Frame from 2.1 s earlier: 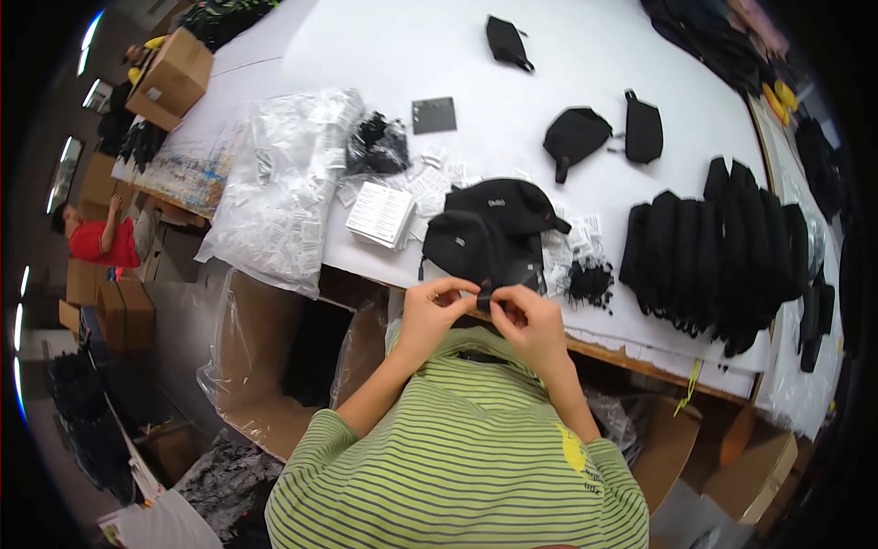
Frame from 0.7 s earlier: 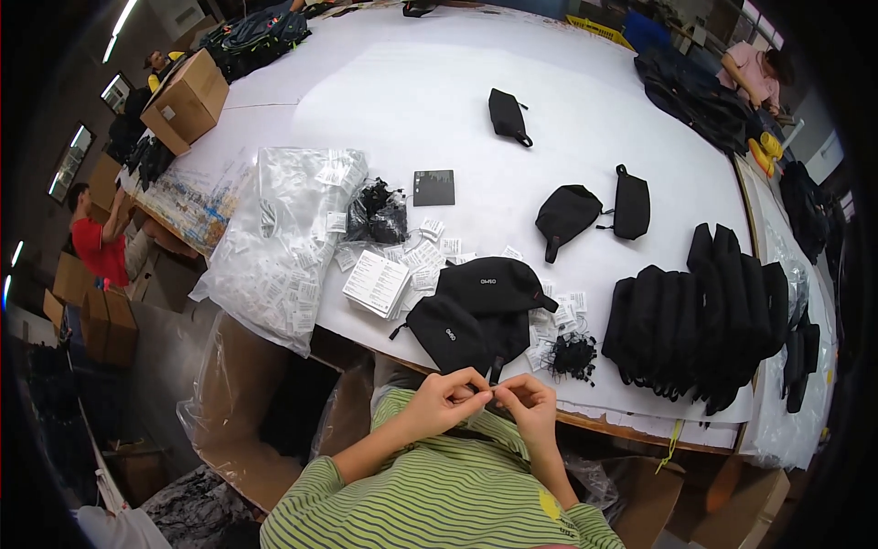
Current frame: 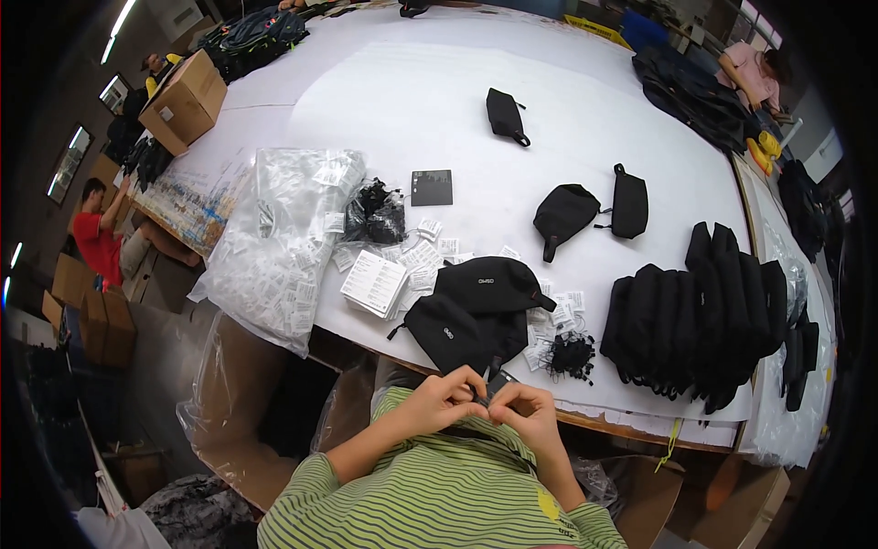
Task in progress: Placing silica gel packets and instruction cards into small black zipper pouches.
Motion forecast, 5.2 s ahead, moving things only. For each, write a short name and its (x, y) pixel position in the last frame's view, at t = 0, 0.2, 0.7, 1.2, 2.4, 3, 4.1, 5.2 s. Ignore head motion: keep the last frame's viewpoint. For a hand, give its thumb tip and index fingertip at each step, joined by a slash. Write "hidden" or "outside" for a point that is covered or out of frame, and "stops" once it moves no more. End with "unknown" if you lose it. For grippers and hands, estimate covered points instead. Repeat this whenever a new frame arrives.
black zipper pouch: (450, 336) (445, 352) (442, 358) (461, 372) (462, 431) (467, 439) (506, 407) (491, 335)
black and white instruction card: (495, 388) (491, 415) (498, 431) hidden (586, 411) (550, 350) hidden hidden
left hand: (485, 408)/(479, 399) (484, 430)/(485, 420) (480, 427)/(482, 414) (438, 382)/(433, 369) (443, 439)/(446, 426) (448, 450)/(444, 445) (547, 334)/(553, 313) (498, 342)/(495, 317)
right hand: (491, 411)/(493, 410) (494, 417)/(492, 404) (471, 373)/(475, 343) (499, 361)/(485, 350) (597, 410)/(588, 377) (566, 355)/(544, 361) (522, 440)/(533, 428) (534, 388)/(542, 380)

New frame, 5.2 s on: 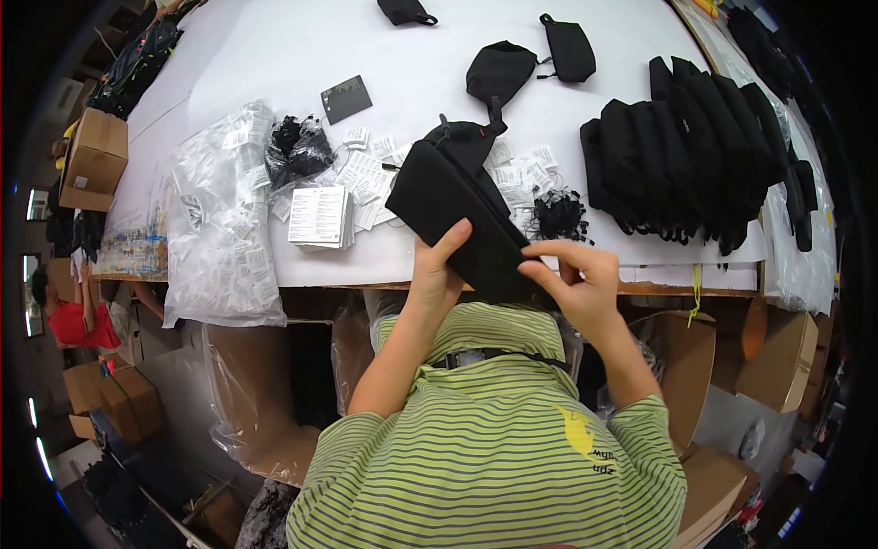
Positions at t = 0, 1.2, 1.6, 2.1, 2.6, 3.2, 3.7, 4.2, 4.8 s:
black zipper pouch: (460, 220) (460, 235) (456, 237) (495, 235) (501, 263) (495, 284) (511, 271) (586, 217) (765, 110)
left hand: (470, 224)/(459, 200) (448, 203)/(461, 197) (441, 202)/(452, 195) (448, 227)/(450, 214) (440, 253)/(442, 230) (434, 259)/(432, 249) (441, 263)/(440, 251) (404, 235)/(395, 204) (336, 237)/(317, 215)
right hand: (530, 265)/(537, 253) (514, 296)/(519, 292) (511, 301)/(512, 294) (524, 257)/(505, 229) (578, 247)/(568, 232) (560, 293)/(556, 274) (589, 224)/(574, 223) (655, 227)/(657, 206) (783, 135)/(794, 125)

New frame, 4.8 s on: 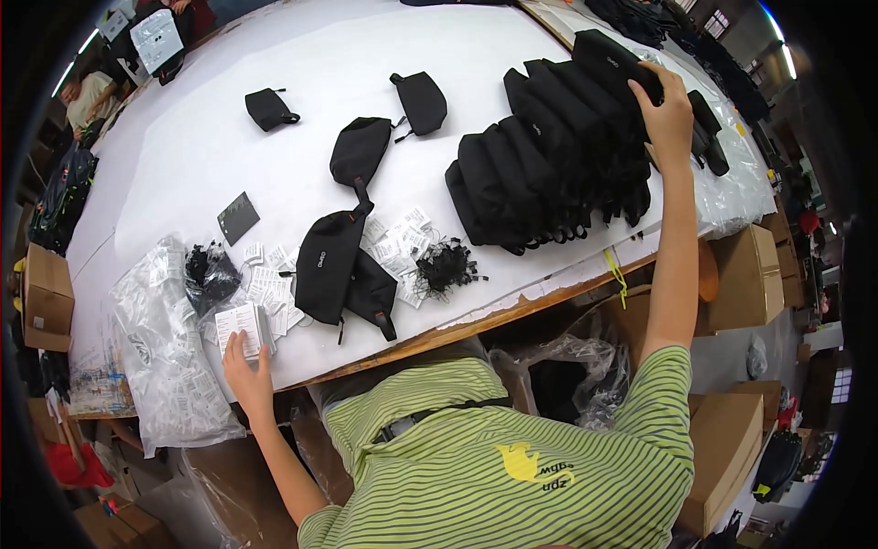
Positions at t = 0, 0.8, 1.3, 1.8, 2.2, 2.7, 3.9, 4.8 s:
black and white instruction card: (239, 328) (242, 332) (244, 334) (236, 337) (217, 328) (259, 331) (384, 350) (409, 369)
thin black tag string: hidden hidden (425, 226) (430, 190) (477, 246) (488, 279) (409, 325) (415, 334)
left hand: (261, 349)/(240, 333) (239, 336)/(232, 334) (244, 337)/(237, 330) (244, 332)/(234, 331) (217, 329)/(211, 328) (260, 332)/(245, 325) (403, 352)/(396, 318) (408, 350)/(409, 331)
right hand: (639, 81)/(647, 63) (460, 225)/(460, 214) (431, 214)/(437, 209) (439, 194)/(446, 193) (485, 246)/(489, 249) (494, 280)/(502, 273) (412, 332)/(418, 326) (418, 335)/(422, 335)

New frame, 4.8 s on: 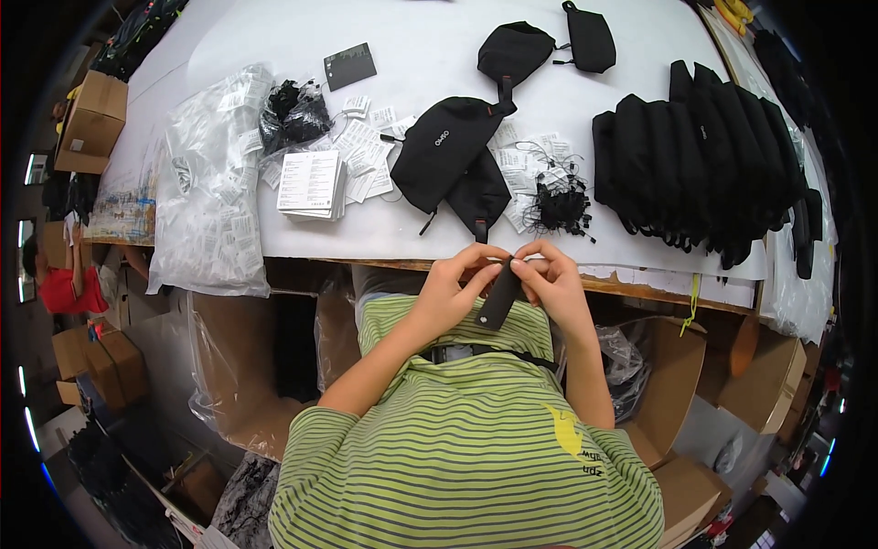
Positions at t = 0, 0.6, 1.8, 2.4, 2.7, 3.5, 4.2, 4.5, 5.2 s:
black zipper pouch: (479, 192) (480, 190) (476, 199) (474, 197) (475, 198) (466, 216) (462, 228) (465, 232) (540, 223)
black and white instruction card: (499, 295) (495, 299) (507, 261) (497, 265) (499, 271) (487, 297) (482, 293) (489, 284) (546, 269)
thin black tag string: (510, 258) (512, 264) (493, 249) (492, 270) (493, 272) (483, 281) (476, 274) hidden hidden
left hand: (497, 272)/(505, 252) (476, 246)/(482, 231) (473, 252)/(471, 219) (485, 273)/(480, 224) (487, 275)/(482, 228) (482, 290)/(474, 287) (469, 281)/(464, 286) (488, 316)/(479, 312) (488, 231)/(469, 195)
right hand: (514, 262)/(516, 263) (514, 261)/(512, 266) (525, 254)/(528, 246) (499, 265)/(494, 264) (499, 264)/(494, 266) (486, 283)/(487, 289) (488, 258)/(488, 270) (475, 229)/(493, 199) (593, 225)/(585, 199)

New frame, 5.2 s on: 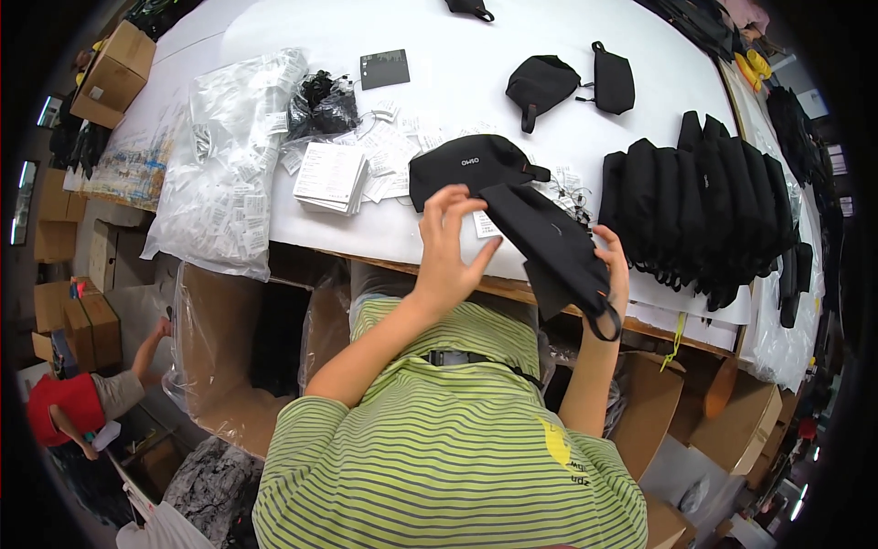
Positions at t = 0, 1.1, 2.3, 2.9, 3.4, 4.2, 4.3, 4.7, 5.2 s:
black zipper pouch: (546, 247) (502, 240) (479, 291) (497, 317) (512, 295) (456, 231) (471, 252) (492, 287) (451, 228)
black and white instruction card: (547, 290) (535, 294) (563, 224) hidden hidden hidden hidden hidden hidden
white silica gel packet: (487, 222) (487, 222) (487, 222) (487, 222) (512, 219) hidden hidden hidden hidden
left hand: (499, 247)/(488, 210) (467, 260)/(462, 244) (449, 304)/(438, 290) (499, 284)/(494, 274) (503, 225)/(504, 218) (428, 212)/(428, 190) (445, 225)/(444, 203) (500, 257)/(499, 243) (429, 190)/(442, 185)
right hand: (597, 255)/(592, 230) (547, 296)/(540, 256) (573, 222)/(563, 239) (510, 332)/(527, 317) (538, 327)/(553, 317) (542, 260)/(526, 256) (537, 253)/(512, 247) (539, 237)/(546, 230) (506, 305)/(517, 273)

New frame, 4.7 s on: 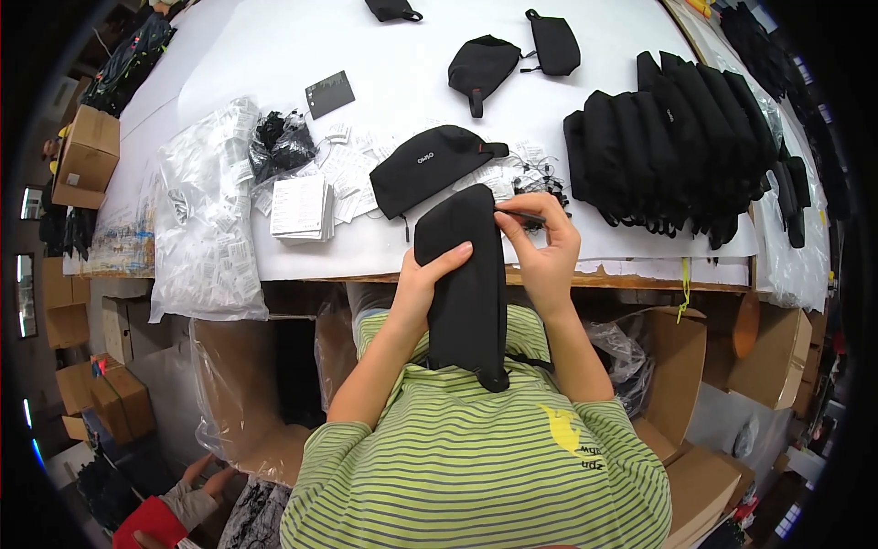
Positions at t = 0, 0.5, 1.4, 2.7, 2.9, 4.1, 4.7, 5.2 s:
black zipper pouch: (464, 279) (406, 231) (462, 268) (748, 106) stops
black and white instruction card: hidden hidden (298, 202) (298, 202) (298, 202) (389, 260) (418, 250) (424, 252)
thin black tag string: hidden hidden hidden hidden hidden (544, 154) (538, 132) (469, 228)
left hand: (466, 247)/(466, 233) (385, 200)/(398, 192) (396, 253)/(409, 241) (290, 222)/(258, 213) (291, 216)/(259, 207) (411, 275)/(378, 240) (445, 270)/(409, 228) (430, 241)/(426, 238)
right hand: (499, 218)/(504, 209) (480, 293)/(481, 258) (534, 246)/(523, 232) (779, 157)/(785, 160) (709, 162)/(715, 151) (555, 129)/(549, 124) (565, 117)/(564, 114) (471, 236)/(479, 227)

